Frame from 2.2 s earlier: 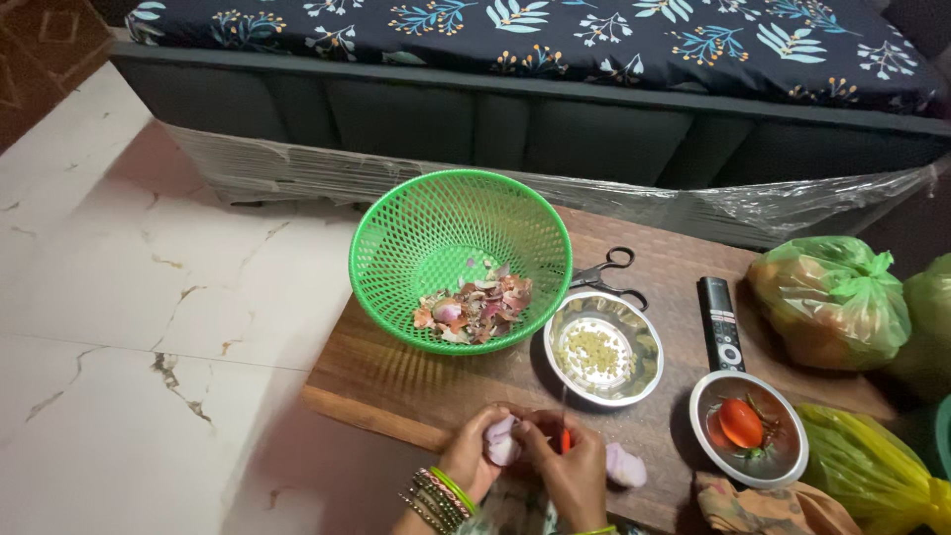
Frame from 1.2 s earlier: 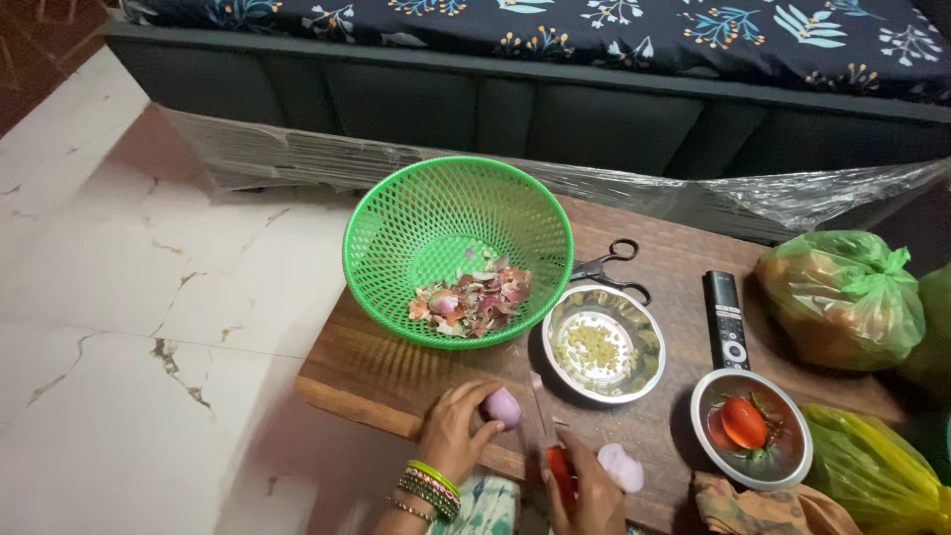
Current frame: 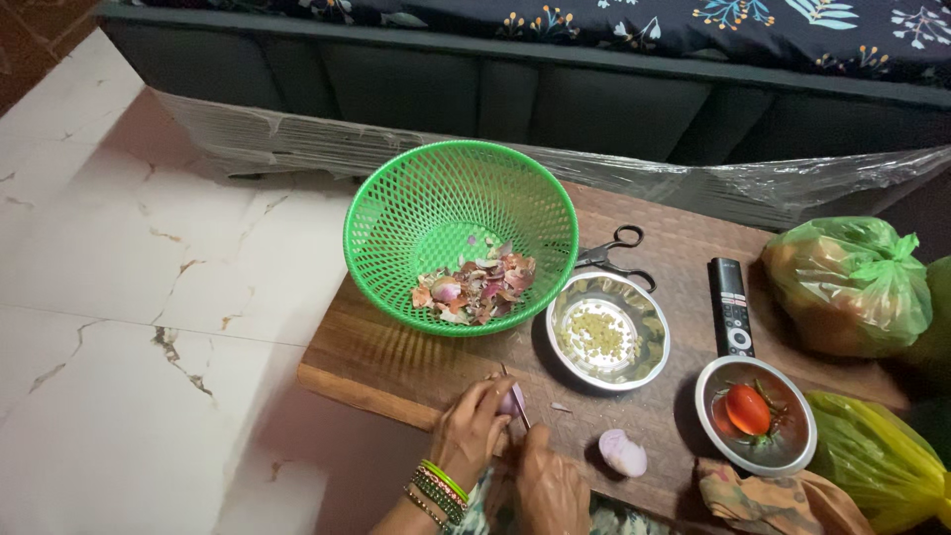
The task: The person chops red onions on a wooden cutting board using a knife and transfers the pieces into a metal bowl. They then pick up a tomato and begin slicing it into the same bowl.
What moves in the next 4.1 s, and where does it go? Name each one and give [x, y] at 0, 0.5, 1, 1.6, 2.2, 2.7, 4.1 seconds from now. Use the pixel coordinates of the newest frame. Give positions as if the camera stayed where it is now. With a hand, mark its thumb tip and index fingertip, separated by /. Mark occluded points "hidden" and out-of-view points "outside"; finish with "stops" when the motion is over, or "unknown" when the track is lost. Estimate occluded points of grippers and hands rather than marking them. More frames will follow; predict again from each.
knife with orange handle: [522, 413] [521, 419] [551, 447] [521, 426] [511, 426] [530, 467] [516, 422]
left hand: [503, 419]/[511, 378] [498, 419]/[519, 393] [503, 429]/[508, 388] [499, 427]/[496, 405] [497, 432]/[513, 393] [503, 437]/[514, 397] [498, 424]/[493, 408]
right hand: [527, 450]/[537, 448] [533, 450]/[535, 445] [558, 496]/[565, 490] [530, 477]/[534, 468] [521, 464]/[525, 456] [541, 515]/[552, 518] [519, 456]/[529, 461]

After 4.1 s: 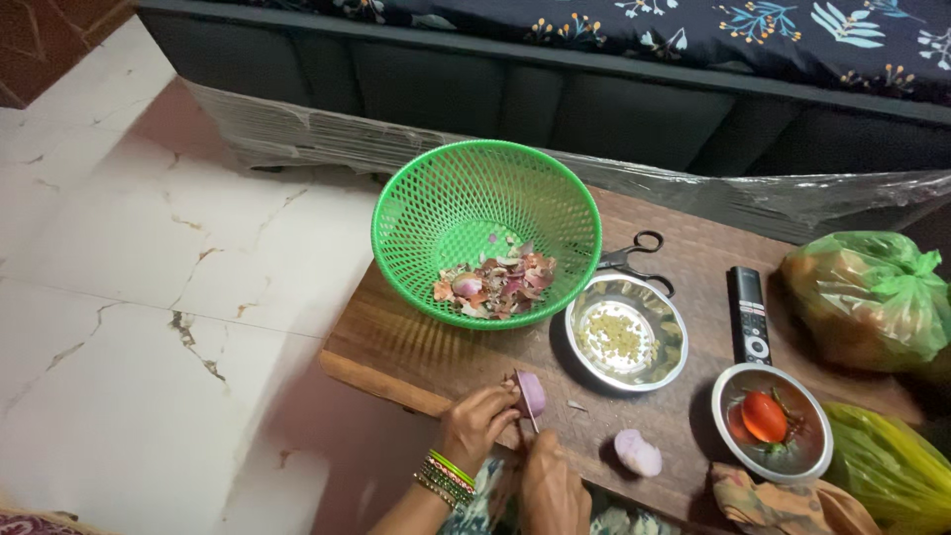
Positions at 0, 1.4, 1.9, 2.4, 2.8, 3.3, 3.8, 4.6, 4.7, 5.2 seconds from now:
knife with orange handle: [530, 416] [548, 416] [548, 411] [542, 419] [549, 416] [541, 414] [542, 420] [537, 436] [541, 440] [537, 420]
left hand: [515, 415]/[510, 399] [530, 414]/[533, 383] [527, 411]/[538, 384] [530, 411]/[534, 379] [530, 416]/[531, 388] [530, 412]/[533, 384] [524, 417]/[522, 388] stops
right hand: [532, 449]/[542, 455] [545, 469]/[558, 424] [532, 471]/[555, 416] [548, 497]/[551, 431] [546, 467]/[555, 419] [536, 485]/[550, 424] [541, 461]/[549, 451] [538, 484]/[548, 478] [535, 495]/[556, 491] [538, 468]/[548, 461]

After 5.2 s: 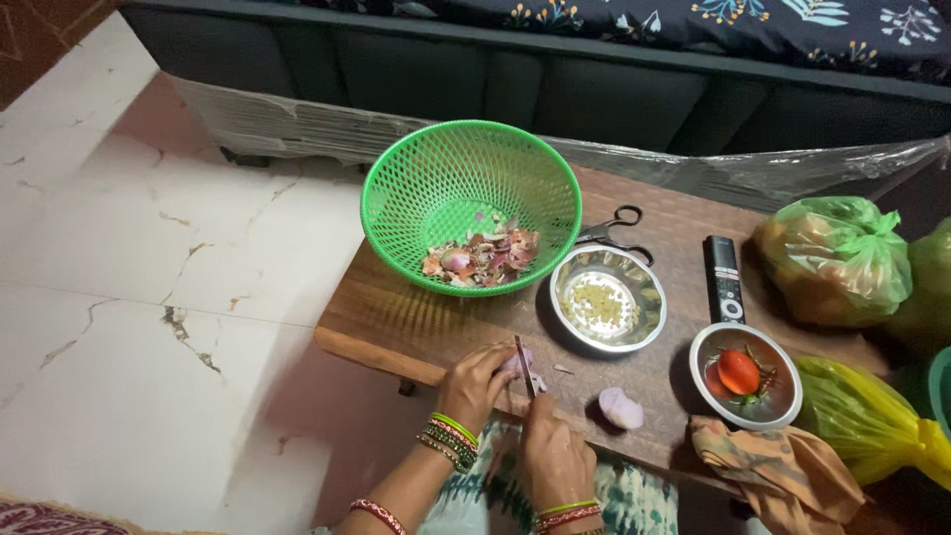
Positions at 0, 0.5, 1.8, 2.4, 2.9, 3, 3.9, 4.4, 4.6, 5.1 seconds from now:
knife with orange handle: [528, 377] [524, 383] [528, 394] [513, 374] [521, 384] [517, 378] [513, 390] [511, 376] stops
left hand: [509, 372]/[510, 348] [511, 370]/[509, 349] [504, 376]/[499, 358] [497, 375]/[499, 358] [495, 371]/[495, 353] [499, 376]/[495, 354] [498, 377]/[493, 351] [495, 377]/[493, 347] [496, 377]/[488, 357] [497, 381]/[491, 350]
right hand: [530, 420]/[539, 415] [525, 418]/[529, 415] [525, 445]/[541, 434] [507, 412]/[520, 415] [521, 431]/[534, 430] [518, 419]/[526, 423] [518, 429]/[526, 423] [511, 412]/[521, 416] stops

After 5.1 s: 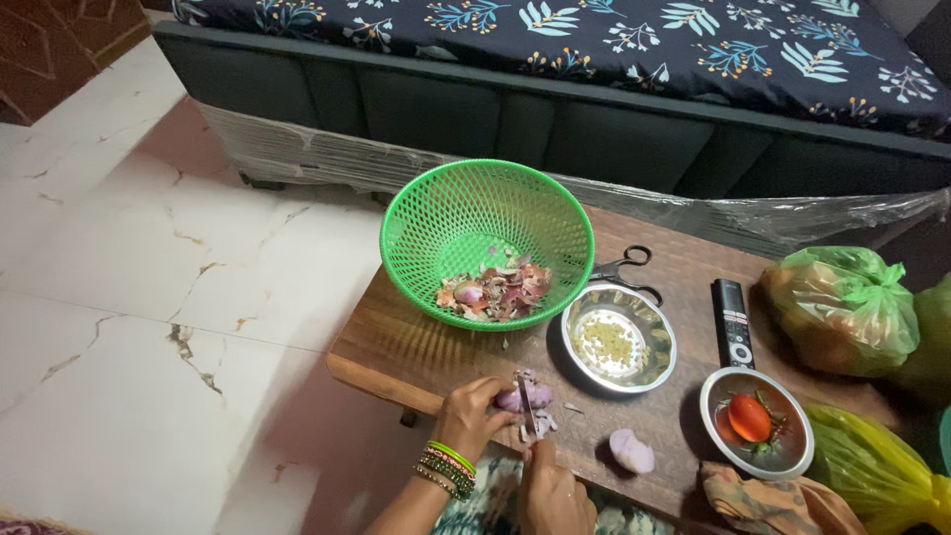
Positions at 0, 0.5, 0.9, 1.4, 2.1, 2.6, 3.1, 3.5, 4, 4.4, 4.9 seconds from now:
knife with orange handle: [528, 415] [528, 426] [531, 435] [532, 423] [521, 411] [527, 438] [517, 410] [520, 432] [515, 414] [511, 412] [509, 406]
left hand: [513, 417]/[509, 385] [514, 421]/[509, 386] [514, 410]/[511, 392] [512, 409]/[510, 382] [508, 407]/[510, 387] [508, 405]/[505, 385] [505, 407]/[504, 388] [504, 405]/[500, 385] stops
right hand: [526, 456]/[537, 452] [525, 469]/[535, 466] [524, 473]/[532, 471] [526, 458]/[533, 457] [524, 452]/[534, 452] [529, 487]/[541, 475] [518, 448]/[528, 454] [522, 478]/[536, 477] [513, 453]/[524, 459] [519, 470]/[523, 454] [518, 456]/[522, 447]

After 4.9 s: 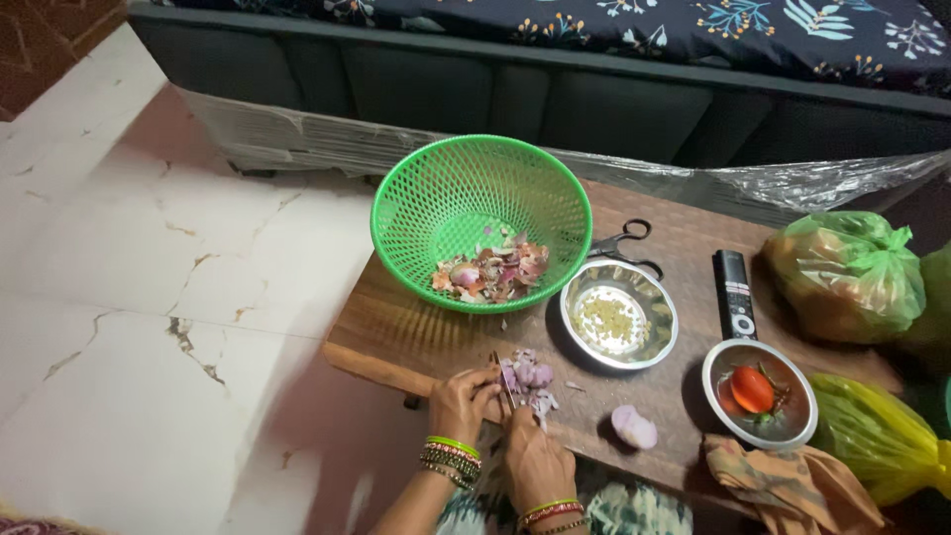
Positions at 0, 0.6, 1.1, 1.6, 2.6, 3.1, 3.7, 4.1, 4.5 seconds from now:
knife with orange handle: [507, 389] [518, 423] [565, 389] [575, 350] [568, 372] [582, 350] [649, 404] [529, 368] [524, 385]
peeled red onion half: [523, 376] [520, 378] [520, 376] [540, 355] [546, 358] stops
peeled red onion half: [633, 428] [633, 428] [633, 428] [633, 428] [633, 428] [633, 428] [629, 421] [494, 379] [492, 376]
left hand: [494, 388]/[493, 375] [495, 393]/[492, 363] [502, 405]/[490, 361] [517, 358]/[519, 329] [469, 360]/[494, 337] [531, 349]/[533, 334] [619, 429]/[637, 393] [502, 375]/[497, 350] [499, 390]/[492, 344]
right hand: [517, 438]/[521, 430] [528, 468]/[540, 467] [543, 425]/[577, 405] [541, 384]/[580, 361] [551, 405]/[560, 390] [566, 378]/[582, 374] [631, 440]/[652, 417] [521, 391]/[536, 389] [521, 423]/[528, 418]

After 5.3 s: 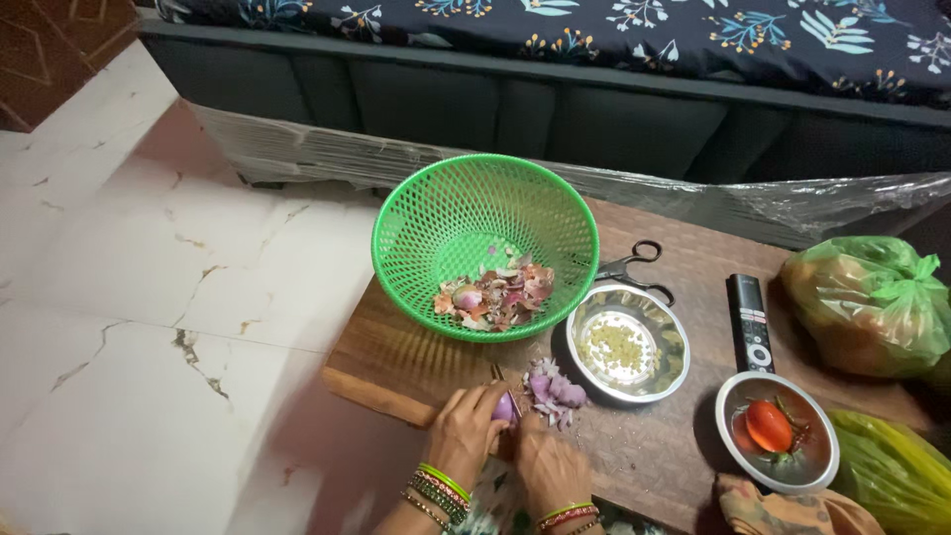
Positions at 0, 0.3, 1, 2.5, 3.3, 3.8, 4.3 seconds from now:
knife with orange handle: [514, 406] [528, 445] [505, 408] [512, 418] [508, 425] [504, 418] [520, 460]
left hand: [506, 424]/[504, 382] [501, 429]/[496, 393] [497, 423]/[492, 396] [491, 431]/[493, 412] stops
right hand: [533, 446]/[534, 439] [545, 489]/[550, 481] [521, 447]/[523, 429] [520, 452]/[525, 438] [517, 467]/[527, 467] [518, 451]/[523, 444] [531, 511]/[541, 504]

